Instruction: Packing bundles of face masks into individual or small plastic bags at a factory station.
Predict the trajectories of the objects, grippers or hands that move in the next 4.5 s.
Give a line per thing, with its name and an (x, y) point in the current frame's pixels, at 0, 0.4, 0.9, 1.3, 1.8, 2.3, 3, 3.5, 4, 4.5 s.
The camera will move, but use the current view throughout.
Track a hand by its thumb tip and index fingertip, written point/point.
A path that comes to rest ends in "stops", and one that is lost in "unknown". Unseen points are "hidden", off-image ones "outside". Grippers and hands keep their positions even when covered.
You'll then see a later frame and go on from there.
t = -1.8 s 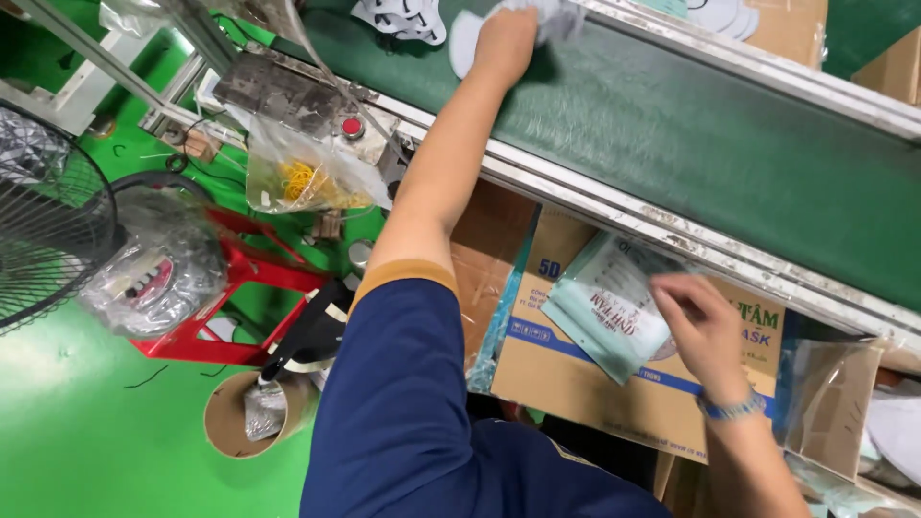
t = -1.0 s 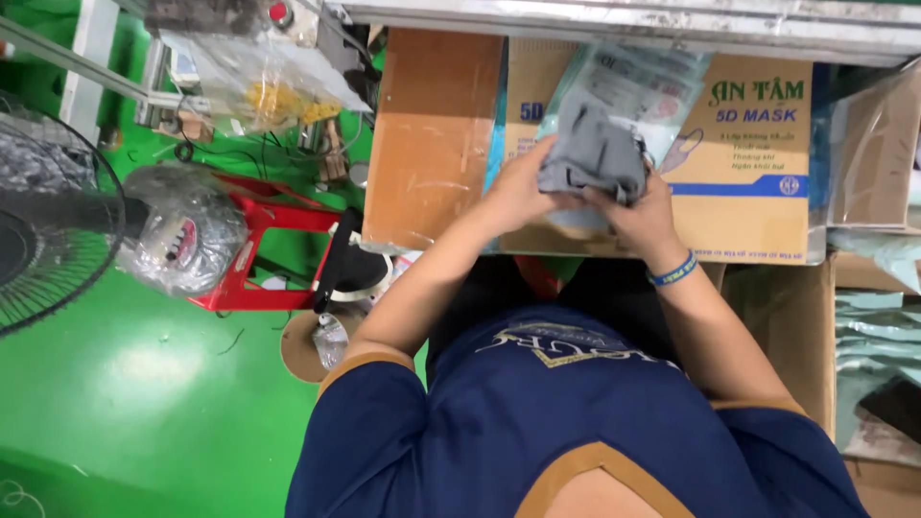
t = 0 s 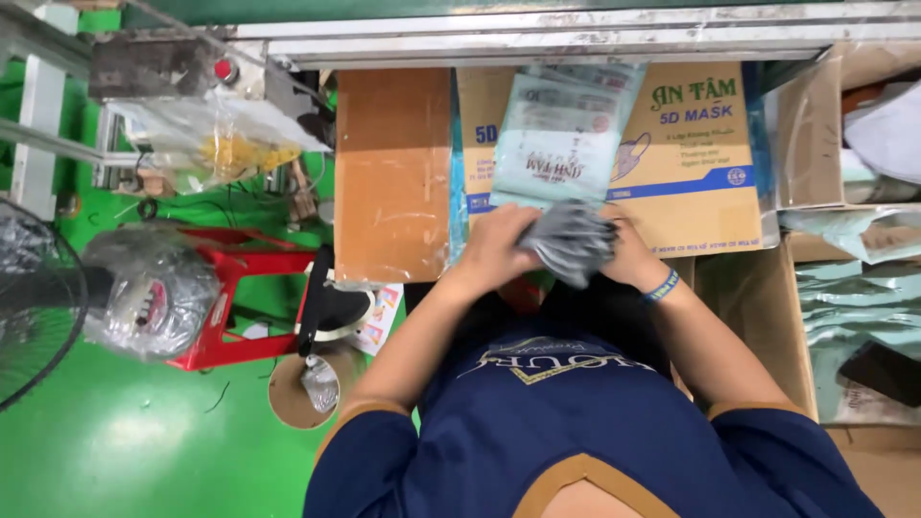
bundle of grey face masks: (570, 240) (523, 303) (545, 281) (556, 269) (533, 198) (603, 213) (626, 316) hidden hidden hidden
mint-green printed plastic mask bag: (561, 144) (561, 144) (570, 148) (575, 172) (619, 168) (622, 213) (643, 309) (655, 348) (656, 353) (629, 340)
left hand: (539, 258)/(535, 211) (499, 283)/(513, 254) (539, 278)/(550, 241) (538, 266)/(554, 243) (526, 206)/(530, 181) (561, 246)/(579, 234) (606, 309)/(606, 282) (595, 340)/(604, 330) (564, 350)/(567, 343) (570, 340)/(578, 312)
right hand: (571, 256)/(568, 222) (563, 246)/(559, 227) (577, 199)/(579, 192) (578, 171)/(556, 169) (558, 216)/(558, 172) (569, 266)/(559, 218) (640, 318)/(637, 295) (656, 356)/(652, 341) (676, 356)/(670, 343) (629, 344)/(631, 331)

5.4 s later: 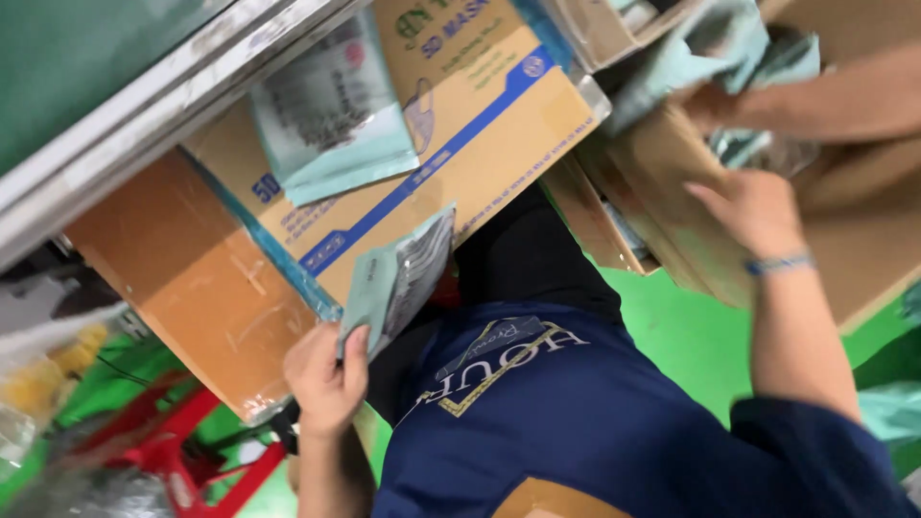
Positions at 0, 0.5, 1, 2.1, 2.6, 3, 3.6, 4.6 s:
bundle of grey face masks: (419, 270) (372, 252) (345, 269) (436, 333) hidden hidden hidden hidden
mint-green printed plastic mask bag: (399, 282) (352, 270) (328, 292) (426, 326) hidden hidden hidden hidden
bundle of grey face masks: outside outside outside outside outside outside outside (316, 248)
large open cardboard box: (770, 165) (792, 160) (787, 143) (514, 265) stops
left hand: (363, 323)/(353, 338) (331, 325)/(319, 341) (317, 349)/(309, 344) (386, 354)/(351, 361) (222, 219)/(229, 216) outside (98, 51)/(95, 68) (360, 242)/(334, 203)
right hand: (696, 191)/(731, 202) (813, 259)/(826, 259) (717, 176)/(750, 188) (454, 326)/(447, 309) outside outside (124, 160)/(26, 44) (388, 227)/(367, 191)

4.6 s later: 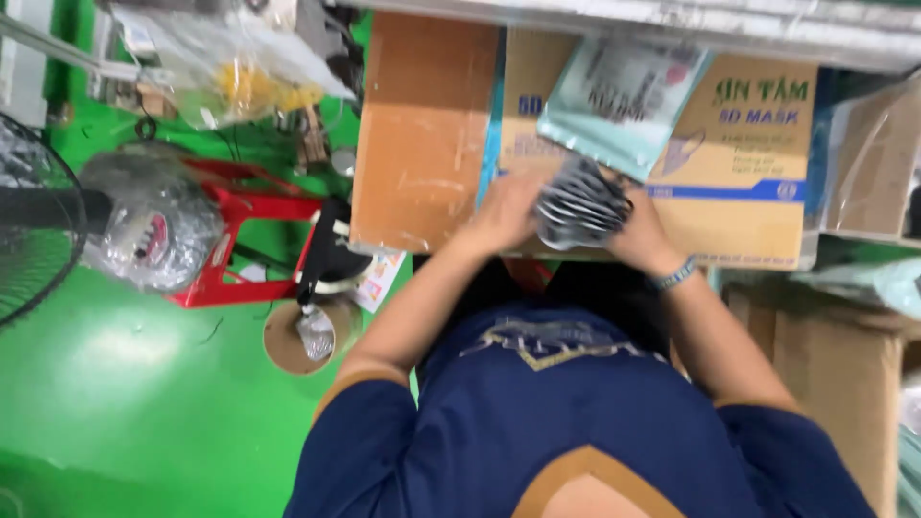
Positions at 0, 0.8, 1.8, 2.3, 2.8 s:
bundle of grey face masks: (581, 204) (588, 209) (574, 173) (604, 171) (623, 176)
mint-green printed plastic mask bag: (622, 101) (627, 80) (645, 143) (641, 152) (607, 170)
left hand: (546, 213)/(558, 169) (574, 209)/(592, 135) (568, 170)/(583, 142) (582, 203)/(587, 179) (558, 197)/(577, 185)
right hand: (585, 222)/(594, 182) (619, 134)/(622, 127) (629, 156)/(621, 132) (592, 205)/(601, 151) (567, 249)/(560, 192)

